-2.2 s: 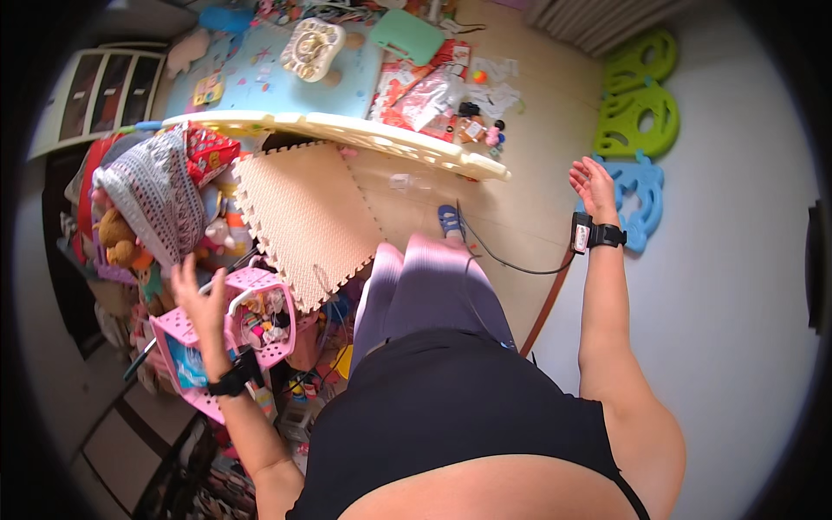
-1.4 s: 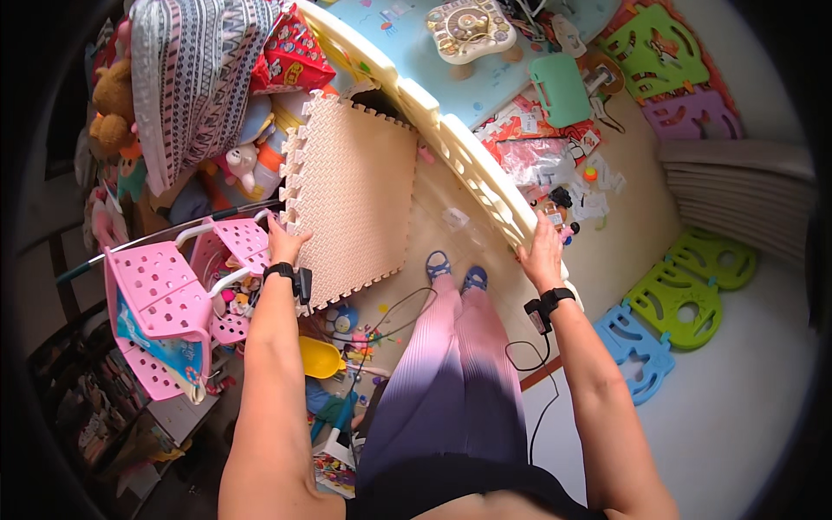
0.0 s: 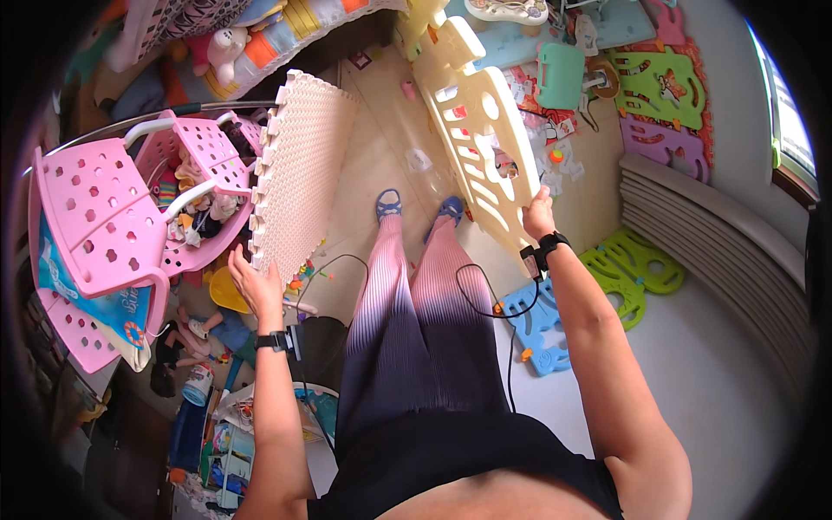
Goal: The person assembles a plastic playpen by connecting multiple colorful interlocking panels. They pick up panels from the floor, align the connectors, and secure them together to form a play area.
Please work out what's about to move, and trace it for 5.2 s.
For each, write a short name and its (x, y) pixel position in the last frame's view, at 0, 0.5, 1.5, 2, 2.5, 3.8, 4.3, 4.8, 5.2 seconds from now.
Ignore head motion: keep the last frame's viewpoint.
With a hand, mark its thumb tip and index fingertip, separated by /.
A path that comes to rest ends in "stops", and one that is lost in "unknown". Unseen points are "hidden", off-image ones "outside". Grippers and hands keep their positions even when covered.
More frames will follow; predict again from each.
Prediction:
beige foam puzzle mat: (302, 175) (299, 186) (299, 221) stops
left hand: (271, 262)/(238, 245) (275, 273)/(244, 252) (257, 338)/(226, 331) (251, 428)/(239, 425) (254, 434)/(251, 426) (213, 444)/(210, 438) (137, 301)/(137, 295) (113, 205)/(115, 203) (89, 192)/(95, 185)
right hand: (524, 208)/(539, 187) (522, 201)/(531, 182) (542, 327)/(544, 312) (564, 291)/(565, 274) (337, 381)/(313, 354) (177, 271)/(144, 271) (173, 280)/(158, 274) (201, 302)/(178, 286) (209, 306)/(188, 282)

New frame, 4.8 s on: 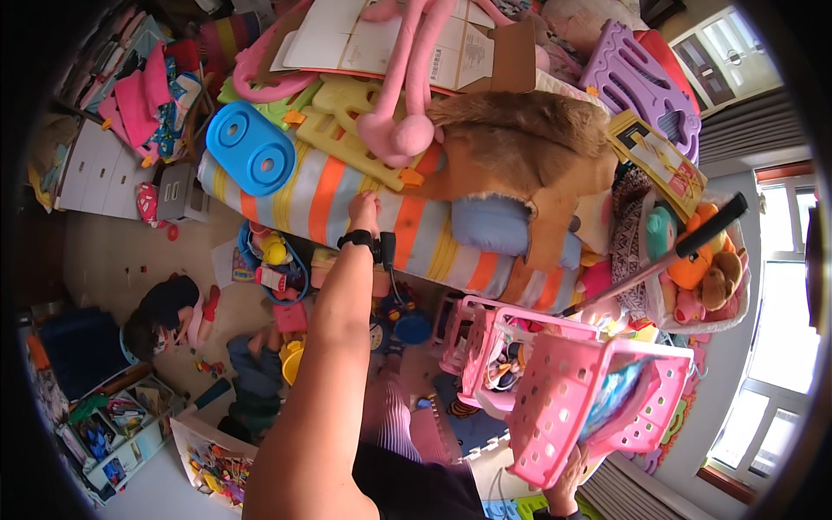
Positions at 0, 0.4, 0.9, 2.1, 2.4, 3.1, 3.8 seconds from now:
joined green and yellow playpen panels: (312, 110) (307, 104) (281, 97) (205, 336) (275, 400) (316, 465) outside
left hand: (373, 189)/(374, 189) (386, 143)/(387, 145) (379, 137)/(376, 136) outside outside outside unknown
right hand: (551, 457)/(567, 445) (546, 461)/(569, 446) (556, 451)/(565, 439) (542, 425)/(552, 422) (525, 432)/(546, 423) outside outside

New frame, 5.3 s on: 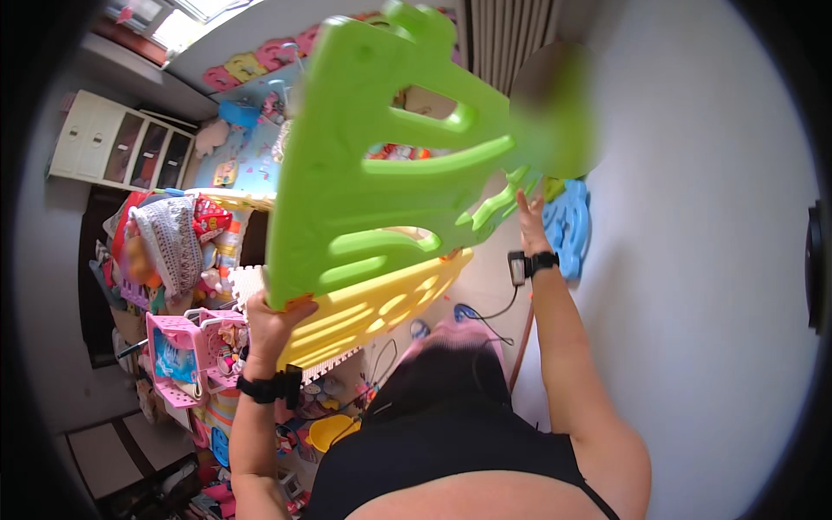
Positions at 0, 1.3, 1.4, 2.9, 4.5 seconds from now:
joined green and yellow playpen panels: (383, 253) (343, 280) (379, 258) (445, 257) (458, 256)
left hand: (313, 306)/(305, 291) (271, 306)/(256, 299) (254, 306)/(240, 300) (371, 269)/(375, 264) (397, 263)/(404, 259)
right hand: (517, 190)/(534, 192) (460, 198)/(464, 200) (575, 156)/(567, 164) (502, 282)/(498, 266) (510, 299)/(511, 285)

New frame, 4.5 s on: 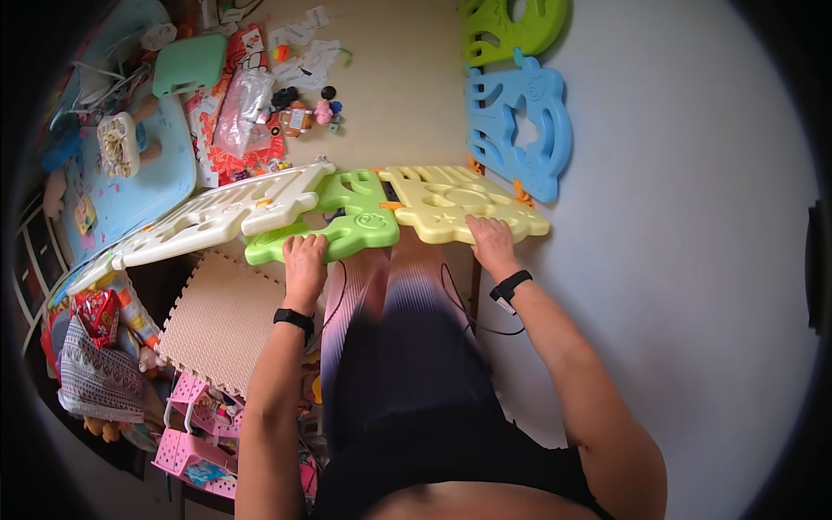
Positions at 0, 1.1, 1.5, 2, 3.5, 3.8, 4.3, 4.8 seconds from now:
joined green and yellow playpen panels: (390, 205) (367, 201) (359, 208) (280, 386) (280, 386) (280, 386) (280, 386) (358, 207)
left hand: (316, 255)/(323, 245) (307, 260)/(296, 233) (246, 253)/(241, 243) (90, 254)/(97, 230) unknown
right hand: (474, 241)/(473, 226) (446, 227)/(441, 203) (435, 219)/(432, 186) (195, 360)/(209, 333) (122, 438)/(126, 409) (124, 429)/(134, 400) (308, 149)/(328, 125) (460, 212)/(461, 193)

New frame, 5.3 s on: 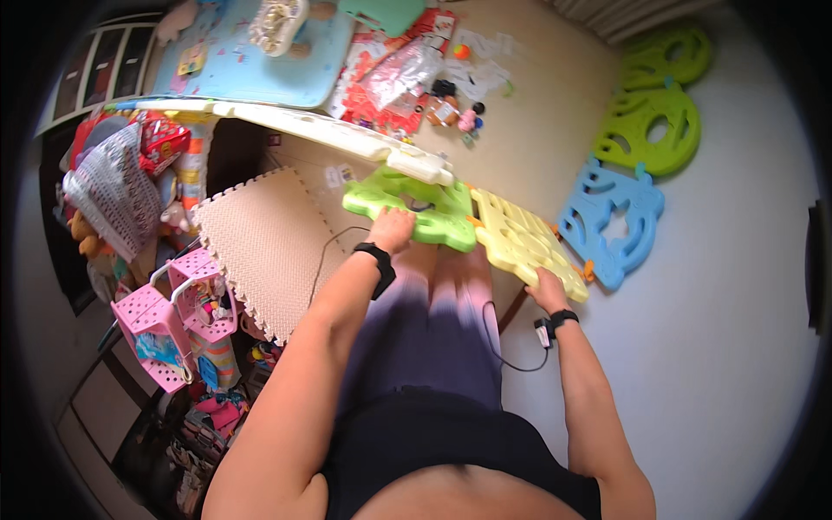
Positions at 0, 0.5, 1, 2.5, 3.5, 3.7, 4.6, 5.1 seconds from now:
joined green and yellow playpen panels: (473, 221) (470, 233) (390, 284) (265, 273) (281, 250) (285, 262) (349, 298) (376, 273)
left hand: (400, 237)/(406, 222) (386, 250)/(391, 246) (298, 321)/(300, 301) (297, 306)/(297, 305) (271, 312)/(269, 310) (269, 323)/(266, 320) (289, 372)/(284, 362) (297, 309)/(295, 295)
right hand: (525, 290)/(534, 272) (523, 311)/(527, 304) (505, 319)/(514, 311) (293, 195)/(260, 167) (589, 276)/(599, 257) (599, 299)/(607, 284) (692, 319)/(711, 313) (648, 483)/(663, 493)

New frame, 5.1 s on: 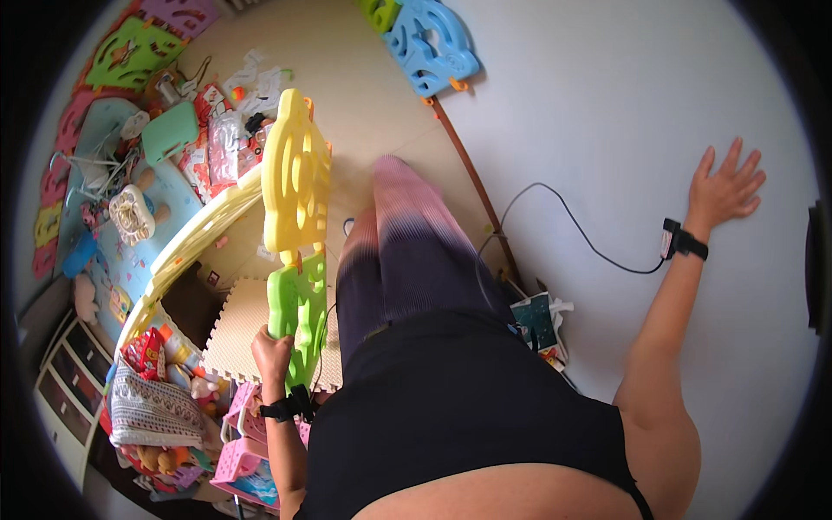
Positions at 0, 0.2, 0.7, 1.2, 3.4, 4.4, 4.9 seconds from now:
joined green and yellow playpen panels: (299, 255) (289, 259) (304, 233) (315, 205) (323, 230) (314, 267) (327, 267)
left hand: (286, 338)/(279, 332) (274, 338)/(265, 334) (269, 308)/(259, 301) (280, 279)/(269, 272) (291, 302)/(281, 296) (303, 334)/(299, 329) (312, 353)/(299, 346)
right hand: (710, 145)/(732, 132) (711, 143)/(731, 127) (703, 134)/(730, 119) (684, 104)/(720, 89) (681, 93)/(716, 75) (435, 169)/(406, 147) (406, 172)/(403, 167)

